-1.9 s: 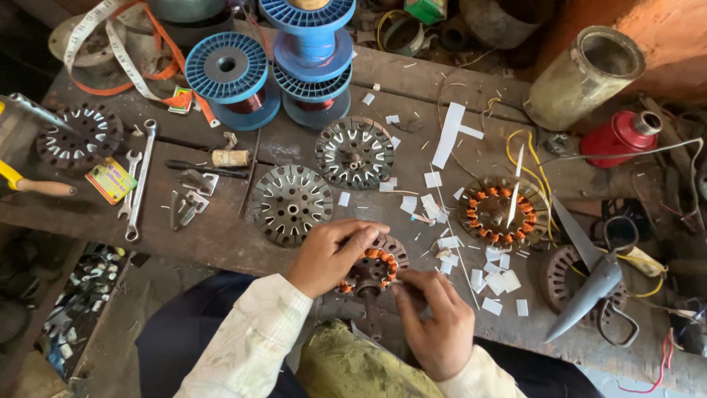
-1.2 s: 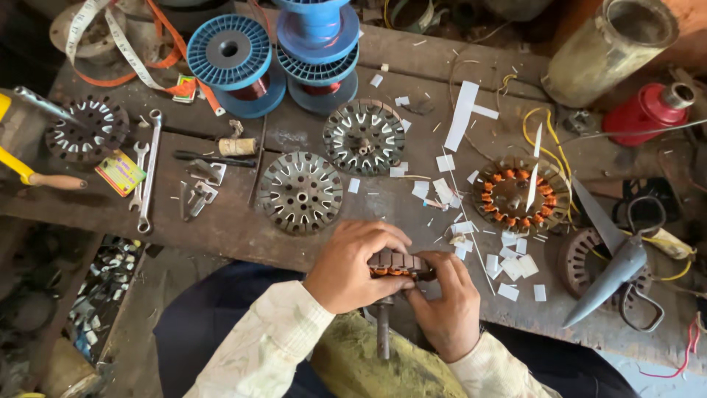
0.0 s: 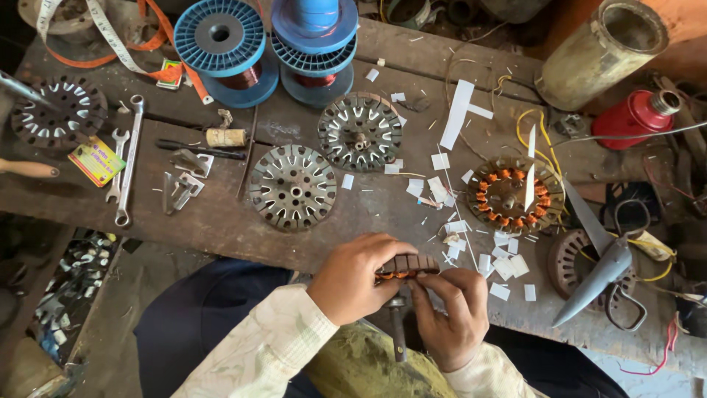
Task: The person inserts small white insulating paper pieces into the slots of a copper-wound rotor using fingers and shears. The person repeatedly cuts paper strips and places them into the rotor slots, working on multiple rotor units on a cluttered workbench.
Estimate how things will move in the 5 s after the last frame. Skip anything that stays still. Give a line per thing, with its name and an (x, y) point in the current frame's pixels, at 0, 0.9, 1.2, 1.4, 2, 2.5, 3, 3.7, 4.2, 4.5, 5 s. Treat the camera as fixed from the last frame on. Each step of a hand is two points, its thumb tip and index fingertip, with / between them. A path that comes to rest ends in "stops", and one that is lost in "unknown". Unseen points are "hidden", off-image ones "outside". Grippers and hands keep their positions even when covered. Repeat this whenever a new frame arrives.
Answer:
copper-wound rotor with shaft: (404, 268) (400, 259) (420, 255) (420, 255) (431, 259) (428, 262) (429, 255) (427, 257) (431, 258) (434, 257) (431, 241)
left hand: (398, 283)/(410, 251) (395, 267)/(405, 243) (410, 265)/(423, 241) (415, 264)/(425, 243) (425, 269)/(434, 243) (429, 273)/(442, 247) (419, 259)/(415, 251) (408, 259)/(405, 255) (409, 259)/(408, 255) (412, 262)/(415, 256) (414, 246)/(412, 237)
right hand: (415, 281)/(427, 275) (414, 272)/(414, 264) (430, 266)/(436, 261) (434, 270)/(438, 261) (444, 273)/(448, 263) (440, 275)/(442, 269) (434, 272)/(434, 260) (425, 274)/(425, 264) (428, 271)/(428, 263) (433, 269)/(433, 261) (435, 259)/(442, 246)

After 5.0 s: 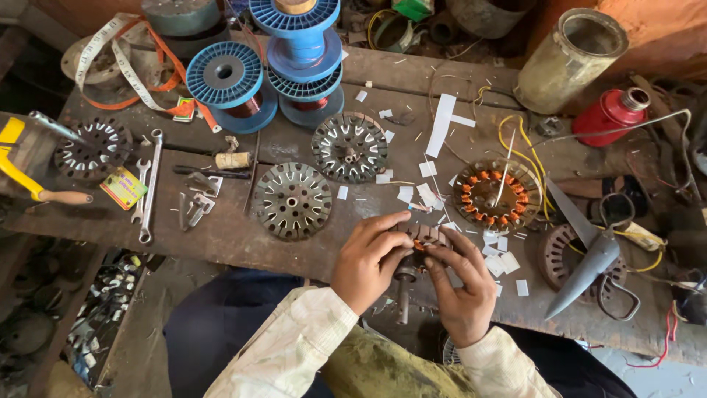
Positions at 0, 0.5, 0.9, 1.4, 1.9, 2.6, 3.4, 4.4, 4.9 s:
copper-wound rotor with shaft: (421, 242) (400, 230) (403, 239) (413, 241) stops
large metal shears: (600, 248) (600, 248) (600, 248) (591, 248) (634, 249) (529, 380) (466, 286) (452, 277) (456, 277)
long curved white paper strip: (506, 169) (506, 169) (506, 169) (506, 169) (506, 169) (506, 169) (506, 169) (496, 177) (493, 180)
left hand: (408, 249)/(404, 240) (392, 223)/(378, 191) (394, 225)/(380, 192) (377, 198)/(366, 180) (364, 178)/(353, 160) (529, 391)/(527, 317) (480, 255)/(481, 226) (444, 194)/(446, 181) (442, 197)/(442, 188)
right hand: (430, 261)/(435, 248) (431, 249)/(428, 236) (464, 251)/(465, 237) (570, 296)/(580, 246) (628, 260)/(623, 241) outside/(596, 377) (455, 337)/(467, 276) (458, 314)/(429, 279) (440, 314)/(435, 275)

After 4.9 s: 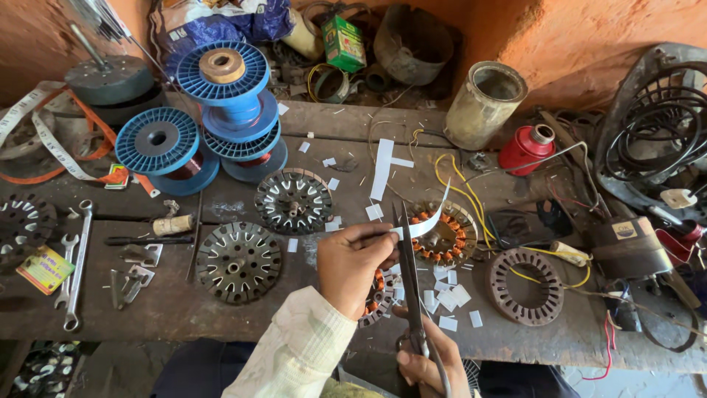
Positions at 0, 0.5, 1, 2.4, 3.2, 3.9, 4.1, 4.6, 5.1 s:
large metal shears: (415, 315) (419, 314) (420, 315) (547, 299) (544, 307) (437, 352) (434, 351) stops
long curved white paper strip: (433, 219) (434, 218) (442, 206) stops
small white paper piece: hidden hidden (394, 230) hidden (403, 345) (429, 289) (428, 280) (422, 278) (419, 278)
left hand: (390, 238)/(390, 229) (394, 238)/(392, 231) (387, 232)/(387, 225) (410, 346)/(413, 324) (410, 364)/(414, 344) (420, 294)/(418, 282) (423, 289)/(418, 275) (417, 285)/(412, 272) (416, 286)/(414, 272)
right hand: (404, 357)/(397, 314) (407, 358)/(401, 313) (406, 353)/(401, 309) (529, 329)/(520, 282) (530, 337)/(519, 293) (417, 393)/(414, 335) (413, 392)/(410, 334) (412, 395)/(409, 340) (413, 389)/(409, 338)

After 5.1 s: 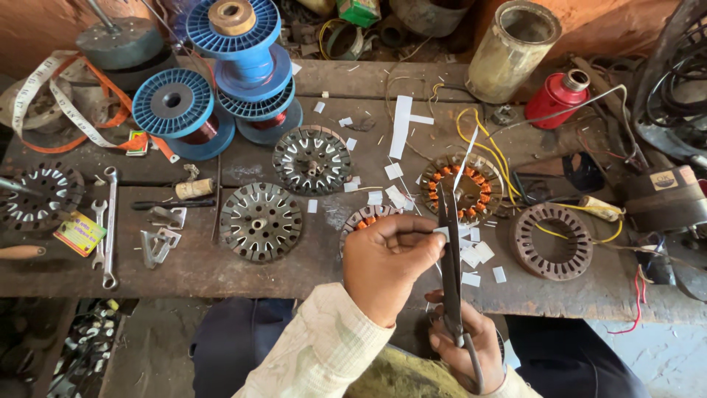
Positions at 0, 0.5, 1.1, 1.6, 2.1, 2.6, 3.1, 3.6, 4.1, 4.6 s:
large metal shears: (454, 305) (569, 243) (546, 237) stops
small white paper piece: (442, 233) (432, 232) (444, 238) (430, 223) (427, 225) (425, 223) (451, 234) (442, 229) (437, 235) (433, 232)
left hand: (439, 242)/(436, 228) (429, 237)/(439, 224) (438, 243)/(438, 236) (423, 221)/(423, 216) (421, 224)/(425, 219) (420, 217)/(418, 217) (441, 232)/(448, 224) (444, 236)/(436, 211) (433, 234)/(431, 225) (427, 228)/(423, 224)
right hand: (435, 343)/(430, 296) (541, 266)/(582, 253) (539, 256)/(563, 236) (437, 221)/(444, 202) (430, 223)/(438, 219) (428, 232)/(437, 220) (453, 240)/(464, 232) (450, 233)/(454, 221) (440, 246)/(448, 236) (439, 240)/(443, 231)

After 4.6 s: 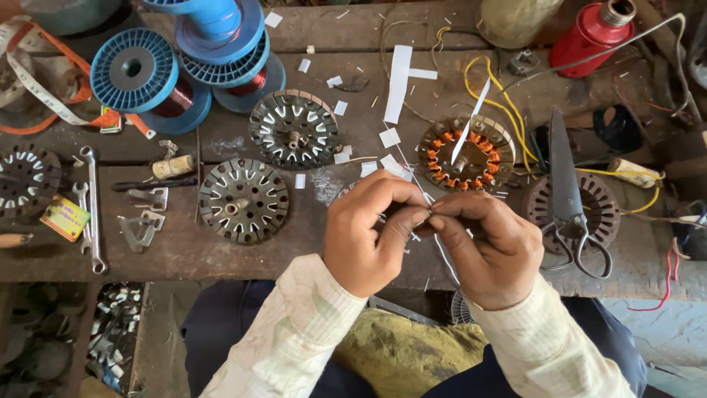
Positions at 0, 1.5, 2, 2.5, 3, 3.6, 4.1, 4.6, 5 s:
copper-wound rotor with shaft: (378, 219) (389, 250) (391, 252) (392, 250) (393, 251) (404, 256) stops
small white paper piece: (430, 210) (408, 257) (406, 262) (408, 261) (410, 257) (418, 262) (423, 264) (422, 265) (410, 251)
left hand: (421, 207)/(416, 203) (392, 267)/(389, 234) (394, 269)/(396, 237) (397, 270)/(396, 239) (400, 270)/(399, 237) (411, 275)/(413, 237) (415, 274)/(416, 239) (416, 275)/(417, 239) (406, 270)/(410, 237)
right hand: (437, 218)/(442, 208) (414, 264)/(418, 259) (417, 276)/(415, 265) (420, 273)/(419, 260) (423, 260)/(423, 256) (428, 271)/(429, 258) (433, 271)/(433, 263) (432, 274)/(429, 266) (441, 262)/(429, 252)

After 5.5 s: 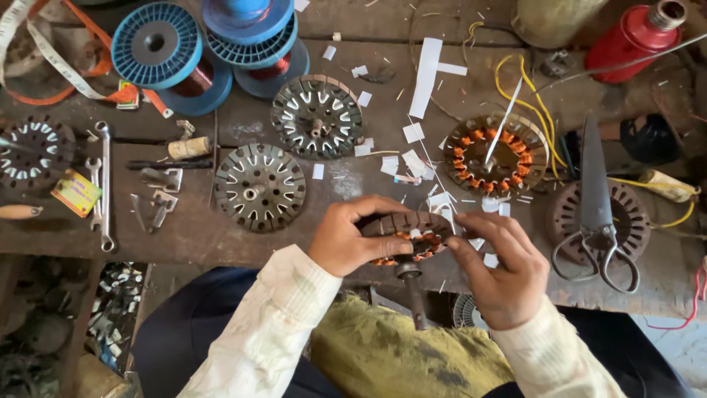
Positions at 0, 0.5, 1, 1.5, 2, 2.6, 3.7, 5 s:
copper-wound rotor with shaft: (407, 233) (407, 241) (408, 244) (412, 247) (413, 244) (407, 235) (406, 257) (423, 252)
small white paper piece: (415, 233) (418, 248) (419, 253) hidden hidden hidden hidden hidden
left hand: (411, 251)/(409, 216) (414, 262)/(409, 230) (415, 265)/(413, 235) (416, 263)/(419, 231) (417, 256)/(420, 230) (409, 250)/(409, 220) (406, 269)/(416, 234) (430, 268)/(419, 236)
right hand: (449, 241)/(459, 218) (424, 257)/(436, 224) (429, 258)/(437, 233) (430, 260)/(440, 232) (428, 253)/(441, 232) (438, 252)/(427, 238) (426, 270)/(443, 236) (446, 261)/(480, 265)

